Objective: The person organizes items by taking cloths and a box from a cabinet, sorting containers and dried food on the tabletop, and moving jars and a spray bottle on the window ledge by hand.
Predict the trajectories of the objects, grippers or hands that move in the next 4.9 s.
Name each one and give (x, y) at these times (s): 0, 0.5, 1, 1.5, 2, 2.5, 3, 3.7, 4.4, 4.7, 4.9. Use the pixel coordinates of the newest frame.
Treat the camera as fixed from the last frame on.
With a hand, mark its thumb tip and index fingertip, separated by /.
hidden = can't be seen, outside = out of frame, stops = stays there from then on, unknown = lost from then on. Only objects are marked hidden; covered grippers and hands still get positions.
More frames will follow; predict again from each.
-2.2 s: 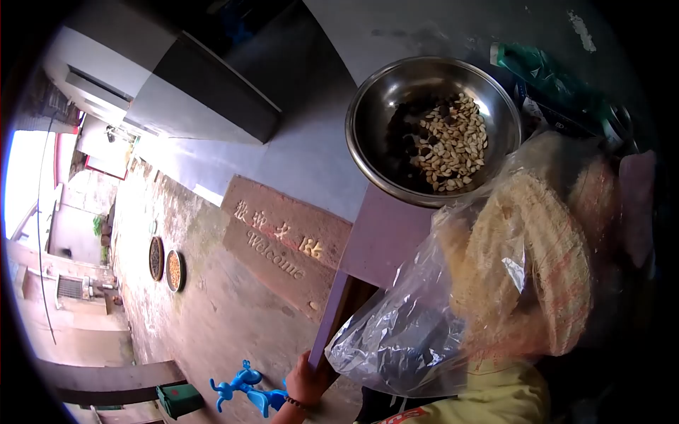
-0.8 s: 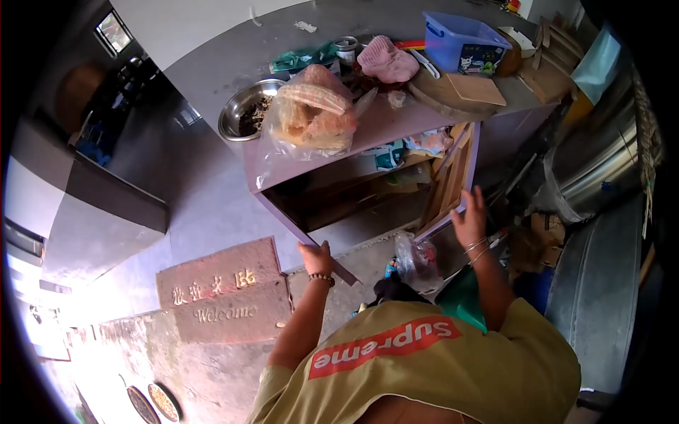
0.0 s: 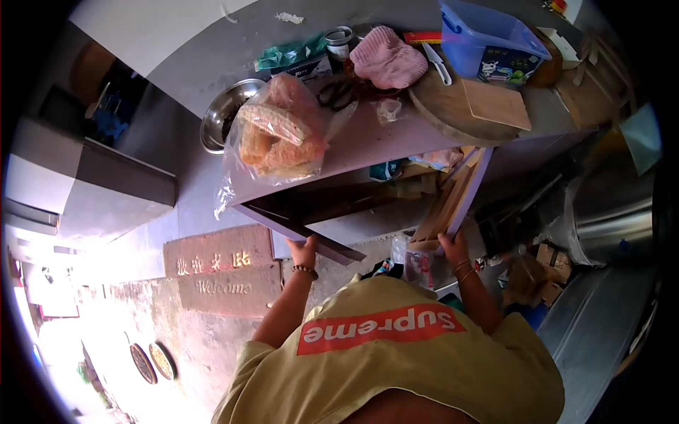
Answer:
clear plastic bag of loofahs: (278, 132) (278, 132) (287, 132) (288, 122) (266, 62) (361, 268) (355, 244) (328, 189) (322, 194) hidden hidden
purple left-hinged cabinet door: (299, 232) (293, 249) (292, 248) (291, 241) (298, 226) (296, 217) (293, 222) (295, 252) (295, 267) (295, 272) (297, 275)
left hand: (311, 237)/(296, 228) (295, 265)/(279, 251) (277, 279)/(259, 268) (262, 285)/(248, 272) (263, 285)/(250, 270) (259, 287)/(247, 271) (260, 286)/(248, 272) (260, 288)/(247, 273) (265, 288)/(251, 274) stops
right hand: (438, 236)/(450, 223) (463, 207)/(488, 186) (326, 151)/(324, 112) (312, 140)/(313, 135) (333, 58)/(311, 52) (396, 260)/(391, 251) (376, 242)/(371, 238) (329, 174)/(332, 162) (313, 183)/(330, 176) (307, 165)/(324, 152) (313, 181)/(327, 167)

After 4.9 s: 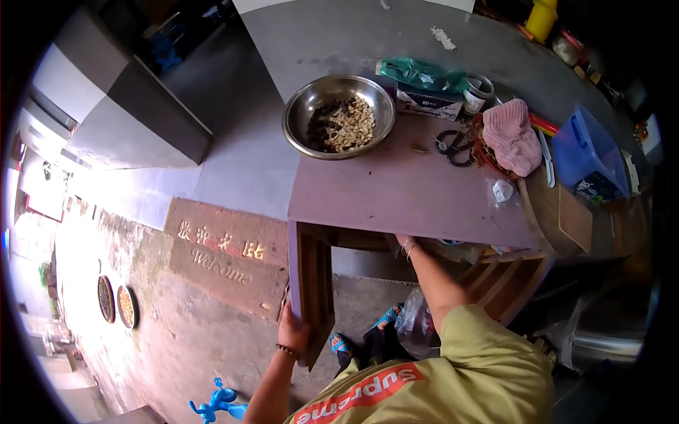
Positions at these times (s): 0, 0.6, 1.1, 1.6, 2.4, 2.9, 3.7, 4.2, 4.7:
purple left-hinged cabinet door: (311, 291) (319, 291) (336, 281) (358, 256) (358, 256) (380, 258) stops
purple right-hinged cabinet door: (507, 286) (507, 286) (507, 286) (507, 286) (500, 286) (494, 287) (486, 284) stops
left hand: (306, 324)/(293, 301) (325, 323)/(311, 302) (357, 310)/(339, 291) (393, 273)/(357, 266) (401, 260)/(379, 236) (394, 238)/(399, 222) (407, 213)/(404, 187) (406, 213)/(401, 193) (406, 213)/(404, 193)
right hand: (384, 218)/(400, 206) (388, 225)/(397, 206) (397, 301)/(398, 288) (445, 303)/(447, 286) (460, 307)/(465, 296) (448, 303)/(458, 293) (522, 177)/(533, 158) (476, 108)/(485, 91) (474, 117)/(483, 105)

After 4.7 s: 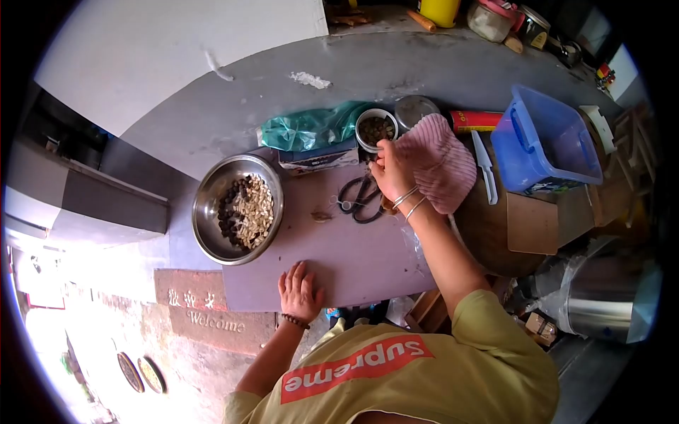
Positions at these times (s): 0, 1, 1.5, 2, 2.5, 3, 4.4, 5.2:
small white open jar of dried food: (377, 129) (360, 149) (340, 188) (329, 222) (318, 275) (330, 259) (328, 245) (303, 237)
right hand: (372, 163)/(380, 144) (371, 193)/(381, 180) (359, 238)/(365, 233) (340, 266)/(343, 263) (329, 318)/(334, 315) (335, 290)/(342, 284) (325, 283)/(329, 264) (347, 245)/(342, 220)

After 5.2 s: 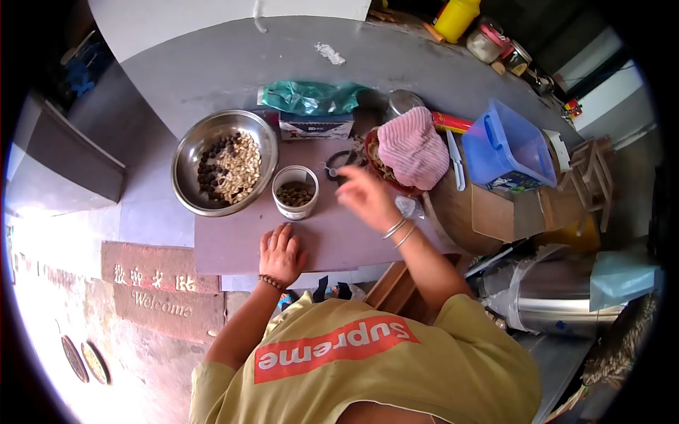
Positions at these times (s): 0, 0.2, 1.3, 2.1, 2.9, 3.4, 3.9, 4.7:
white kitchen knife: (455, 159) (452, 150) (293, 112) (392, 87) (330, 222) (373, 217) (351, 281) (368, 287)
green plastic bag: (310, 98) (310, 98) (285, 96) (344, 105) (332, 237) (331, 222) (340, 215) (347, 215)
left hand: (303, 254)/(297, 238) (300, 252)/(294, 237) (297, 252)/(290, 243) (298, 253)/(291, 244) (311, 270)/(299, 234) (316, 274)/(302, 237) (315, 259)/(317, 242) (346, 264)/(340, 261)
right hand: (348, 196)/(346, 172) (447, 166)/(453, 155) (322, 119)/(321, 102) (374, 120)/(380, 112) (358, 211)/(351, 204) (365, 249)/(371, 246) (365, 306)/(369, 299) (370, 311)/(369, 317)

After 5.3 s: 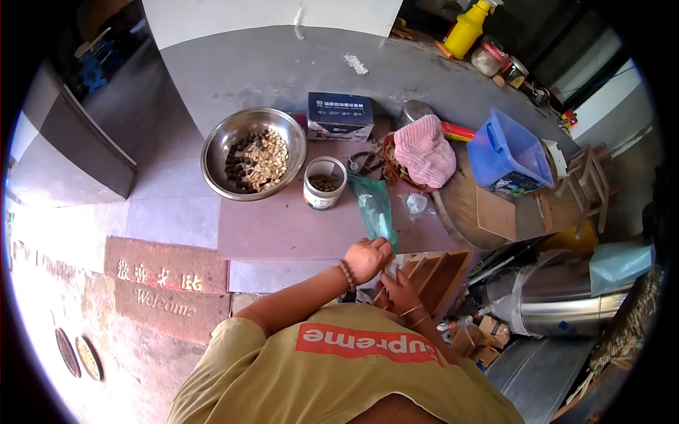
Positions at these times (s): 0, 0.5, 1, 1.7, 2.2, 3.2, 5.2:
green plastic bag: (376, 212) (374, 209) (361, 213) stops
left hand: (389, 258)/(385, 255) (384, 252)/(379, 247) (331, 239)/(323, 236) (295, 233)/(287, 223) stops
right hand: (384, 275)/(382, 275) (384, 271)/(396, 250) (374, 250)/(374, 232) (342, 134)/(341, 121) (344, 124)/(344, 117) (345, 122)/(341, 109) (357, 86)/(357, 76)

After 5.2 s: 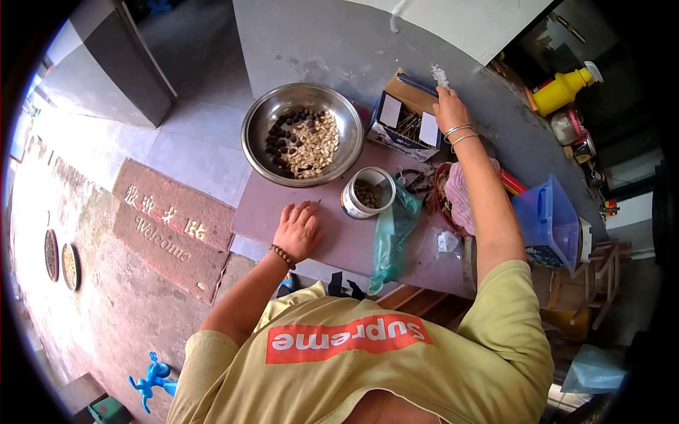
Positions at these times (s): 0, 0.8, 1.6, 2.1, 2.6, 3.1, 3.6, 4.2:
right hand: (436, 103)/(439, 92) (435, 105)/(439, 94) (418, 134)/(423, 129) (414, 136)/(420, 127) (412, 137)/(417, 131) (427, 132)/(434, 142) (429, 134)/(433, 144) (429, 116)/(435, 123)

